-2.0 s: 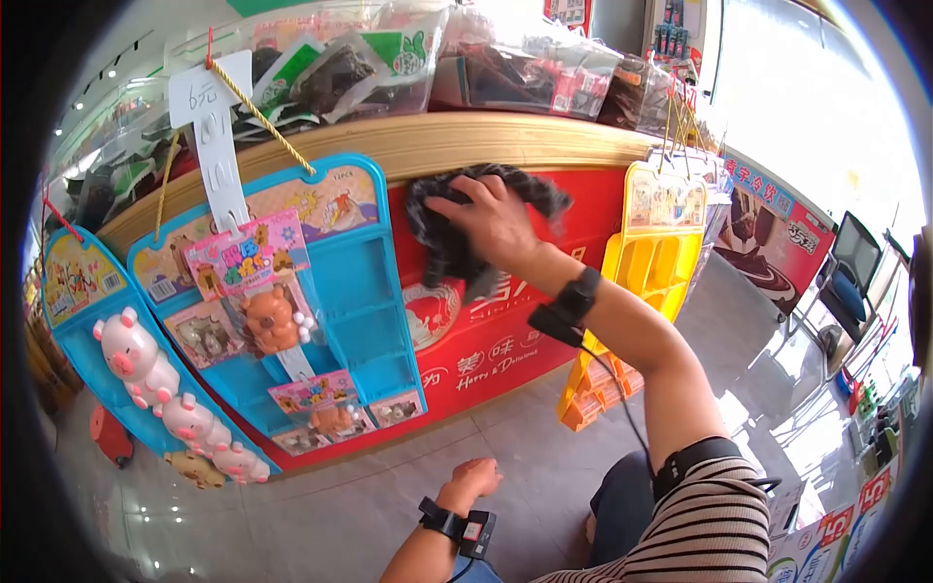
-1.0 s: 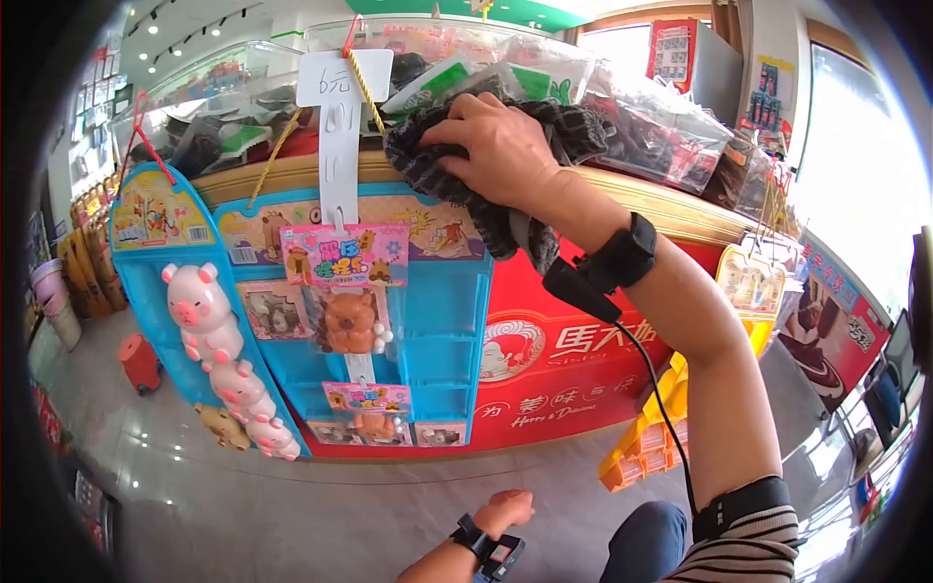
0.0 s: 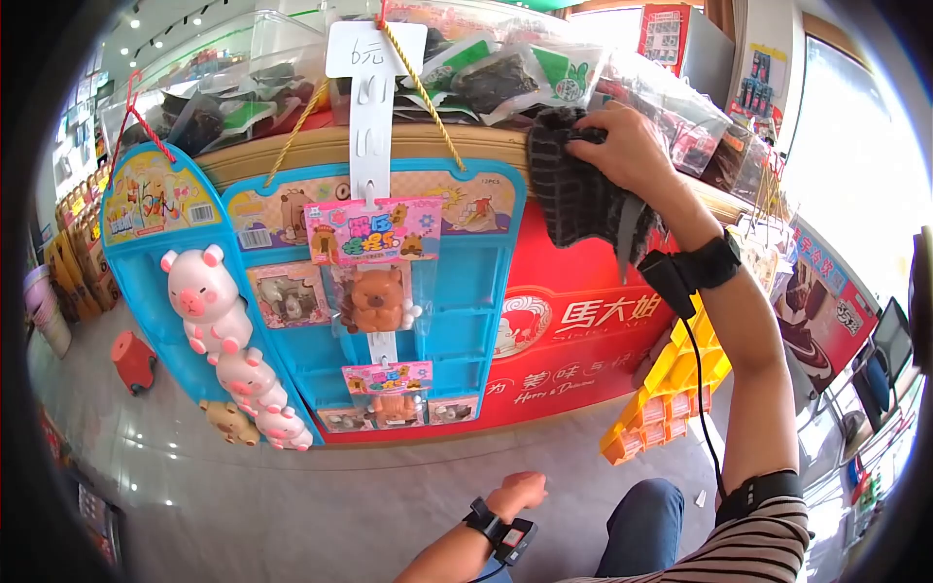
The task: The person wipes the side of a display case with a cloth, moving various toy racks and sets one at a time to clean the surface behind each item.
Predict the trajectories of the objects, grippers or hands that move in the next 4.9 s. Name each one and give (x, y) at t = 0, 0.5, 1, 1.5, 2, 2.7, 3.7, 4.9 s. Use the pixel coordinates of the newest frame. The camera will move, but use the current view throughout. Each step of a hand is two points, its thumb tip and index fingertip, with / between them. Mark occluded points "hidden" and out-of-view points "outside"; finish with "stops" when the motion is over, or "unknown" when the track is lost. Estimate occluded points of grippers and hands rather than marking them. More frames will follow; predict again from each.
dark grey checked cloth: (586, 182) (483, 145) (515, 165) (619, 194) (602, 198) (563, 201) (677, 200) (768, 331)
blue toy rack with capybara toy packs: (379, 299) (379, 299) (379, 299) (386, 294) (400, 317) (396, 330) (427, 311) (513, 372)
left hand: (544, 496)/(538, 488) (551, 482)/(543, 479) (516, 274)/(500, 218) (511, 217)/(504, 137) (488, 198)/(505, 169) (457, 200)/(487, 171) (489, 195)/(523, 155) (766, 196)/(756, 184)
right hand: (577, 148)/(582, 127) (454, 126)/(454, 105) (477, 138)/(478, 113) (616, 160)/(621, 142) (576, 181)/(580, 141) (536, 207)/(513, 191) (703, 180)/(719, 180) (772, 315)/(774, 305)

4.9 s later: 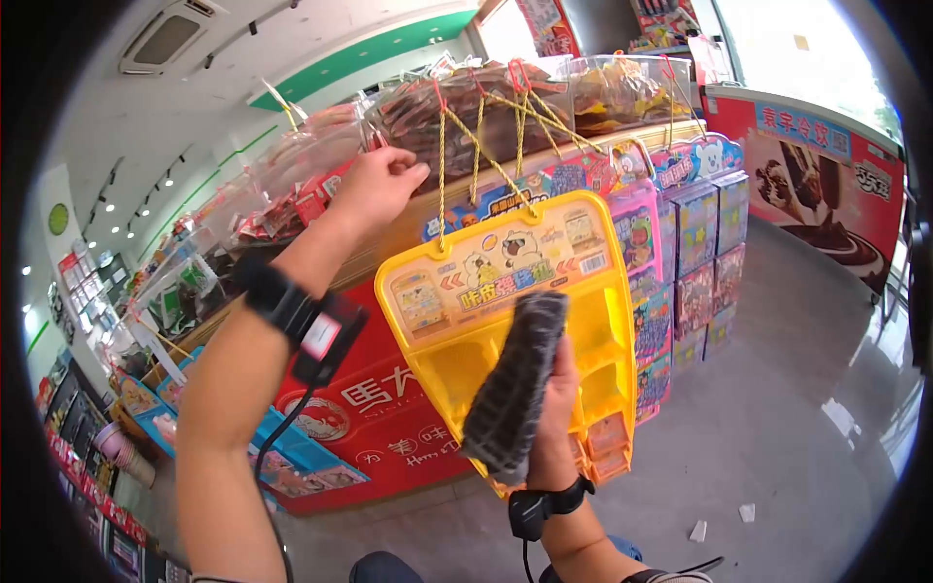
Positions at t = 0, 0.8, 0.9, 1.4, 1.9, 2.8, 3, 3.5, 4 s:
dark grey checked cloth: (516, 382) (645, 357) (645, 358) (619, 356) (628, 356) (668, 351) (688, 352) (721, 366) (682, 328)
yellow compartment toy rack: (510, 335) (502, 342) (484, 367) (371, 427) (320, 411) (449, 401) stops
clear rack of blue game boxes: (561, 187) (561, 187) (561, 187) (561, 187) (561, 187) (561, 293) (575, 295) (542, 307) (438, 366)
left hand: (421, 168)/(413, 161) (353, 90)/(352, 102) (317, 128)/(323, 142) (241, 208)/(249, 222) (231, 219)/(224, 224) (497, 86)/(483, 109) (498, 80)/(497, 92) (397, 61)/(401, 78) (336, 141)/(337, 157)
right hand: (531, 346)/(535, 325) (682, 325)/(670, 302) (679, 329)/(664, 308) (644, 323)/(638, 309) (649, 322)/(645, 307) (692, 311)/(696, 302) (709, 313)/(716, 308) (756, 350)/(743, 334) (706, 307)/(694, 301)

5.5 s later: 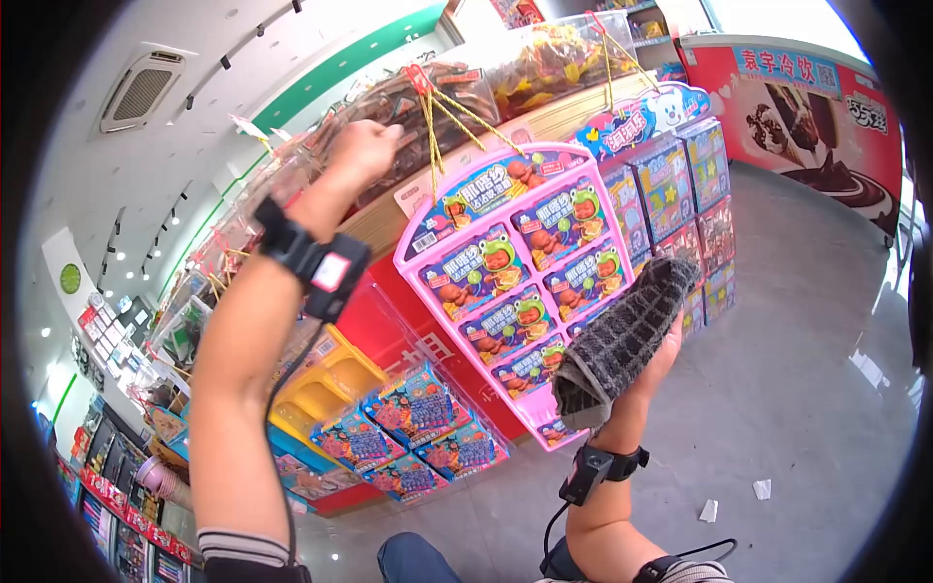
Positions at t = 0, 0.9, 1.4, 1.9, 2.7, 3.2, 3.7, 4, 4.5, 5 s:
dark grey checked cloth: (624, 343) (681, 351) (682, 373) (680, 292) (638, 213) (526, 170) (555, 227) (568, 256) (554, 287) (594, 285)
pink toy rack with frog-print packs: (518, 284) (531, 285) (532, 288) (517, 259) (534, 256) (513, 284) (513, 294) (512, 299) (511, 324) (474, 352)
left hand: (400, 124)/(384, 146) (430, 76)/(436, 92) (423, 73)/(425, 88) (406, 77)/(415, 95) (397, 111)/(408, 116) (382, 149)/(388, 151) unknown
right hand: (656, 300)/(657, 281) (736, 317)/(720, 297) (717, 349)/(725, 330) (725, 258)/(714, 242) (650, 196)/(653, 192) (515, 171)/(520, 154) unknown

